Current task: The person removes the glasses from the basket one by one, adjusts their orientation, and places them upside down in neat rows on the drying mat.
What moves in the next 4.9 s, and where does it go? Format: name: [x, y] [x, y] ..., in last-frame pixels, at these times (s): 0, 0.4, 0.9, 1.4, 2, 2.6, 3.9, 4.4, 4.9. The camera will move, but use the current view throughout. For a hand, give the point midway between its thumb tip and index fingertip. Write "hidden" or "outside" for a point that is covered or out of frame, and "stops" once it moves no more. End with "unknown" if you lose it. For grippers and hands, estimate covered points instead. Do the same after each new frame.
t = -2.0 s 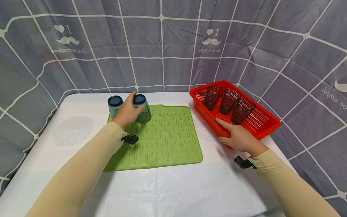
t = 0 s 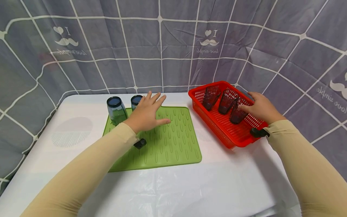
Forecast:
blue-gray drinking glass: [240, 112] [241, 111] [241, 111] [241, 110] [243, 109] [242, 102] [216, 96] [208, 99] [199, 102]
right hand: [242, 99] [241, 103] [240, 108] [241, 106] [245, 104] [241, 98] [218, 92] [209, 95] [202, 98]

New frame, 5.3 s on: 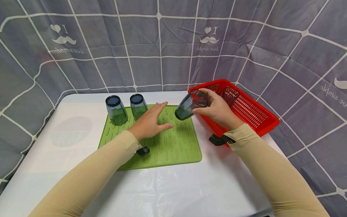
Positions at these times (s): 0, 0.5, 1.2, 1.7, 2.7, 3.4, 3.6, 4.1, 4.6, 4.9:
blue-gray drinking glass: [191, 104] [180, 109] [176, 111] [175, 111] [173, 109] [171, 106] [170, 106] [169, 105] [167, 103] [166, 102]
left hand: [169, 113] [170, 115] [171, 117] [169, 117] [165, 113] [162, 110] [162, 108] [161, 106] [161, 102] [162, 100]
right hand: [193, 100] [184, 104] [182, 107] [183, 107] [184, 107] [188, 104] [190, 103] [200, 104] [207, 117] [209, 123]

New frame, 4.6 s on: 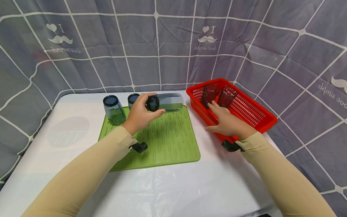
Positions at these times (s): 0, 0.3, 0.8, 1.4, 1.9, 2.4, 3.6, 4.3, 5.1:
blue-gray drinking glass: [165, 102] [164, 101] [165, 103] [165, 107] [166, 110] [166, 110] [163, 109] stops
right hand: [205, 116] [207, 122] stops

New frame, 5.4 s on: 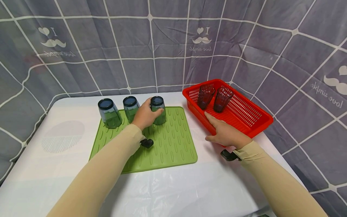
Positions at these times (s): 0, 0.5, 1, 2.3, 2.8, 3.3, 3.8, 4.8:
right hand: [204, 125] [203, 125] [203, 125] [213, 112] [220, 97] [224, 91] [223, 95] [222, 94]

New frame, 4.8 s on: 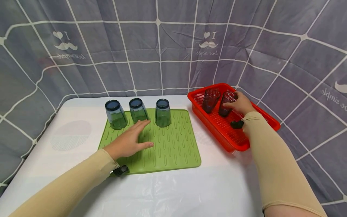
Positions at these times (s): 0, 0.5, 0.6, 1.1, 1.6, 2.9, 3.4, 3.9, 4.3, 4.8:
blue-gray drinking glass: [228, 104] [228, 104] [229, 104] [235, 98] [230, 91] [178, 113] [170, 119] [169, 121] stops
right hand: [228, 98] [228, 98] [229, 98] [236, 91] [231, 85] [185, 107] [178, 114] [177, 116] stops

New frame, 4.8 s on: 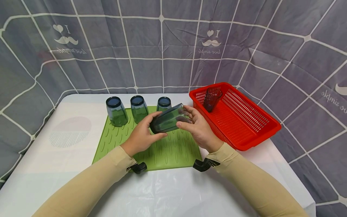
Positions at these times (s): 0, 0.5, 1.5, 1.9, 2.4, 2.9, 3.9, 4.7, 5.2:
blue-gray drinking glass: [169, 119] [168, 118] [164, 114] [158, 114] [149, 116] [141, 117] [121, 128] [114, 138] [115, 138]
left hand: [163, 123] [161, 121] [155, 117] [149, 117] [139, 118] [132, 120] [113, 129] [110, 137] [111, 136]
right hand: [178, 115] [179, 114] [189, 109] [205, 112] [212, 127] [214, 129] stops

